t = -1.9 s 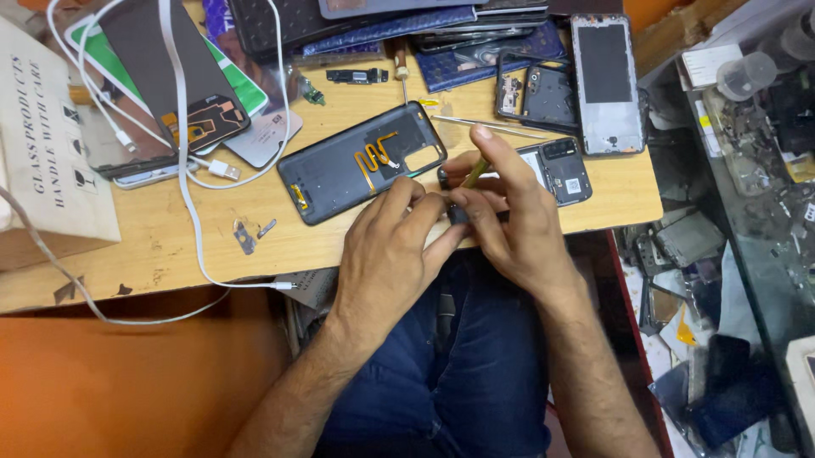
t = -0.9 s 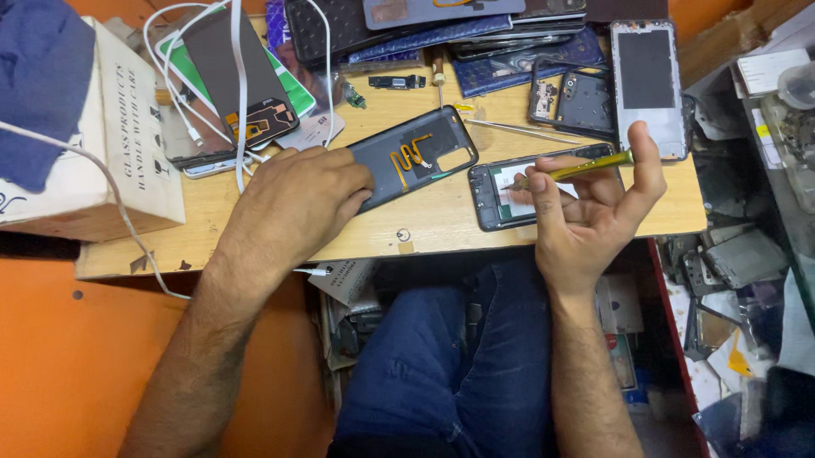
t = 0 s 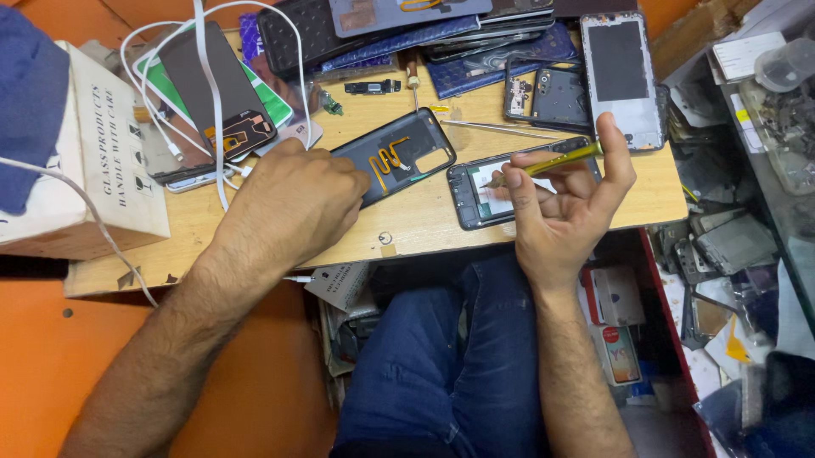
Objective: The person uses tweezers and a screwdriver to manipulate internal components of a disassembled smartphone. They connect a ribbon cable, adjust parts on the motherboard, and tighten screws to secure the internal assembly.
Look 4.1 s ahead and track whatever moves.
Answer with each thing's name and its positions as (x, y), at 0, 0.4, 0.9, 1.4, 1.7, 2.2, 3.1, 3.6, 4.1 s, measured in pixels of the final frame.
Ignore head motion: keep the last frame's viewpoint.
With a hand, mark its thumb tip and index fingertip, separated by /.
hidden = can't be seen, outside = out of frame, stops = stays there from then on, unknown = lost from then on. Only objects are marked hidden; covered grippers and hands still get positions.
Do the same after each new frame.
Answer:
green precision screwdriver: (548, 164) (568, 162) (588, 169) (570, 165) (562, 164) (553, 166) (542, 173) (515, 181) (503, 170)
left hand: (349, 195)/(335, 201) (367, 174)/(349, 172) (471, 192)/(466, 178) (475, 198)/(461, 181) (472, 199)/(460, 181) (475, 203)/(456, 190) (464, 184)/(444, 163) (488, 217)/(462, 199) (494, 212)/(461, 201)
right hand: (517, 169)/(606, 130) (530, 167)/(635, 134) (547, 173)/(681, 151) (529, 170)/(659, 143) (528, 172)/(645, 142) (532, 170)/(624, 135) (511, 186)/(595, 138) (494, 191)/(533, 143) (493, 182)/(502, 122)

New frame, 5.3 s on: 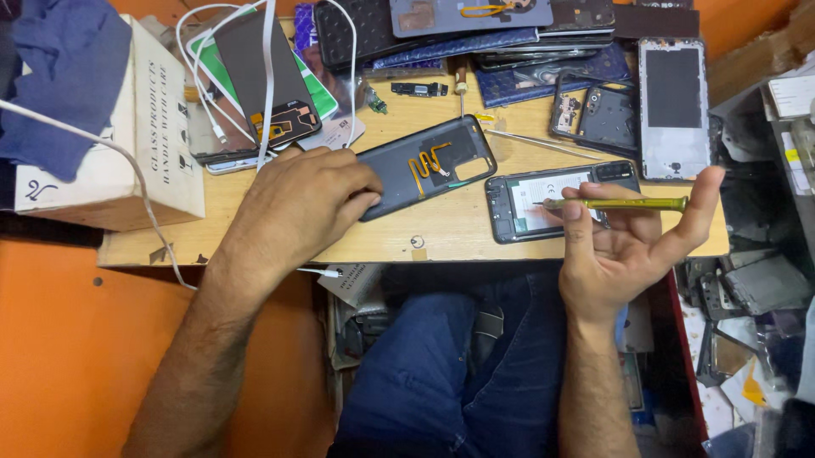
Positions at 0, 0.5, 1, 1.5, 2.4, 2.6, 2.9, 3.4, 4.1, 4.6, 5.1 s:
green precision screwdriver: (614, 204) (600, 204) (619, 191) (582, 175) (547, 193) (533, 197) (540, 187) (531, 182) (536, 180) (532, 183) (525, 181)
left hand: (375, 202)/(372, 190) (377, 202)/(368, 200) (451, 163)/(437, 168) (491, 203)/(481, 182) (498, 210)/(491, 188) (498, 212)/(489, 191) (504, 235)/(492, 201) (506, 239)/(493, 200) (388, 181)/(380, 174) (386, 214)/(379, 204) (386, 205)/(374, 197)
right hand: (579, 208)/(709, 193) (565, 205)/(685, 185) (575, 196)/(697, 177) (536, 185)/(682, 148) (518, 207)/(591, 165) (517, 210)/(569, 172) (521, 203)/(575, 150) (519, 204)/(555, 146) (509, 198)/(553, 139) (516, 196)/(557, 143) (510, 196)/(540, 142)

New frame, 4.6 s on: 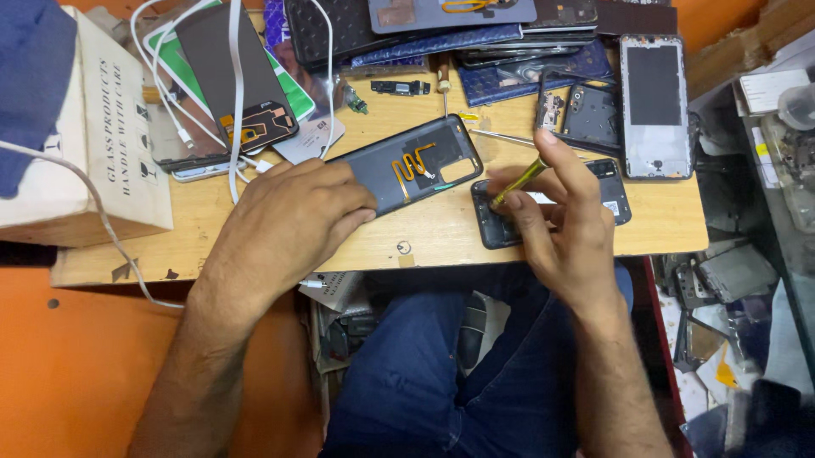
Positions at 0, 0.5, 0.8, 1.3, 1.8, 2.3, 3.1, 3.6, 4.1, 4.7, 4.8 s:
green precision screwdriver: (518, 183) (511, 181) (515, 178) (507, 196) (504, 181) (565, 240) (561, 237) (541, 222) (508, 229) (526, 226) (524, 226)
left hand: (370, 218)/(362, 207) (368, 209)/(356, 200) (455, 256)/(441, 241) (485, 279)/(479, 257) (484, 258)/(481, 241) (482, 254)/(473, 236) (487, 257)/(477, 235) (487, 264)/(479, 223) (483, 266)/(479, 228) (492, 277)/(485, 231) (493, 276)/(485, 230)
right hand: (502, 196)/(543, 144) (495, 197)/(526, 143) (500, 197)/(527, 144) (488, 204)/(517, 160) (484, 199)/(512, 144) (529, 245)/(656, 214) (526, 243)/(636, 210) (514, 236)/(599, 185) (492, 243)/(527, 202) (513, 232)/(525, 186) (511, 234)/(525, 190)

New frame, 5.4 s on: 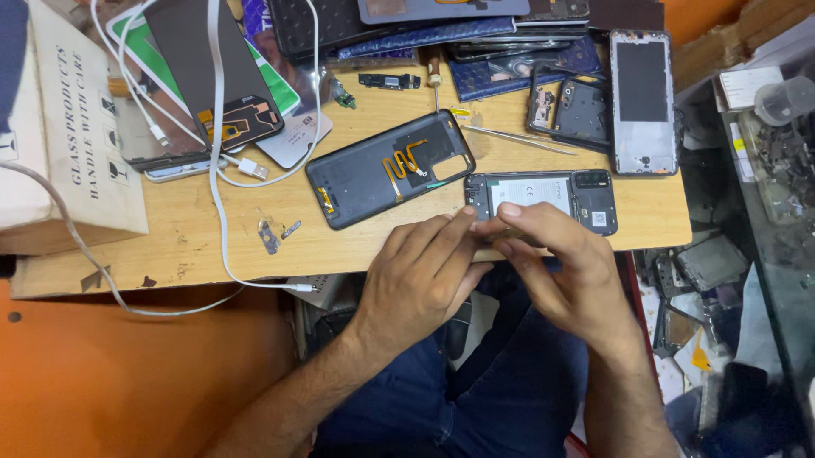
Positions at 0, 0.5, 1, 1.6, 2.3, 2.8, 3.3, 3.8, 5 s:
green precision screwdriver: (500, 234) (504, 228) (559, 258) (506, 267) (488, 251) (527, 299) (468, 281) (448, 271) (496, 240)
opened smartphone with white battery: (540, 204) (538, 206) (535, 205) (471, 226) (454, 208) (494, 243) (447, 220) (431, 209) (439, 211)
black phone back cover: (391, 169) (391, 169) (391, 169) (419, 141) stops
orange zigzag ribbon cable: (401, 163) (401, 163) (401, 163) (401, 163) (401, 163) (401, 163) (401, 163) (438, 143) (455, 192)
left hand: (485, 270)/(473, 226) (481, 270)/(470, 229) (439, 255)/(433, 222) (384, 191)/(384, 177) (417, 156)/(409, 127) (415, 155)/(413, 134) (426, 145)/(420, 125) (447, 152)/(436, 135) (441, 213)/(442, 185)
right hand: (496, 241)/(506, 202) (490, 234)/(514, 190) (541, 247)/(546, 218) (489, 271)/(481, 245) (463, 254)/(461, 226) (511, 272)/(505, 248) (457, 253)/(452, 227) (442, 254)/(439, 224) (485, 225)/(477, 200)

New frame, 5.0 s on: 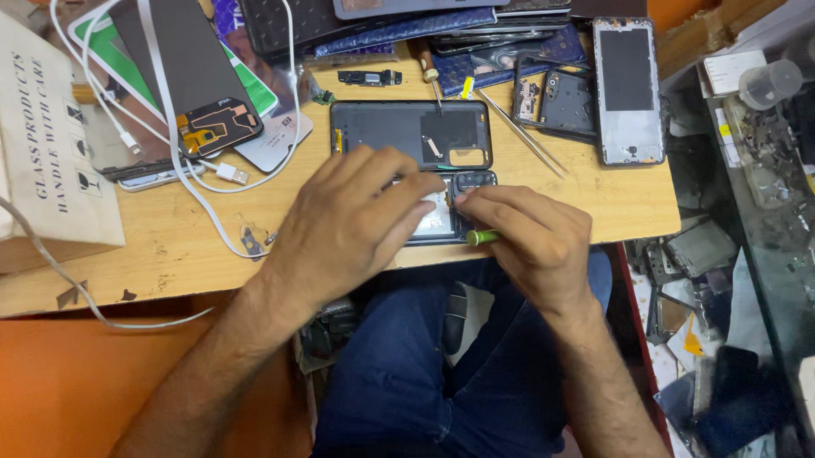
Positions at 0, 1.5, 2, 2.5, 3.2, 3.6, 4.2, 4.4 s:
green precision screwdriver: (485, 237) (503, 262) (499, 261) (495, 260) (496, 253) (513, 249) (491, 257) (490, 257)
left hand: (428, 211)/(428, 182) (458, 257)/(437, 210) (453, 254)/(436, 211) (445, 255)/(438, 210) (440, 251)/(440, 210) (441, 256)/(446, 218) stops
right hand: (474, 222)/(465, 197) (472, 248)/(480, 217) (469, 250)/(473, 218) (467, 254)/(469, 221) (471, 254)/(471, 221) (469, 246)/(475, 215) (468, 254)/(472, 217) (467, 258)/(471, 220)

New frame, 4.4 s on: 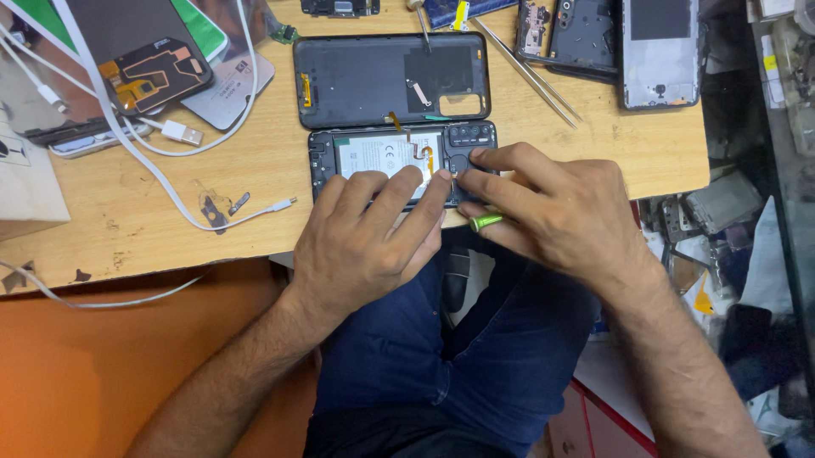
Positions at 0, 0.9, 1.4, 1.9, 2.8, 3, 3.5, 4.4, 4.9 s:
green precision screwdriver: (489, 220) (506, 207) (501, 214) (499, 214) (489, 211) (484, 218) (482, 223) (493, 210) (498, 209)

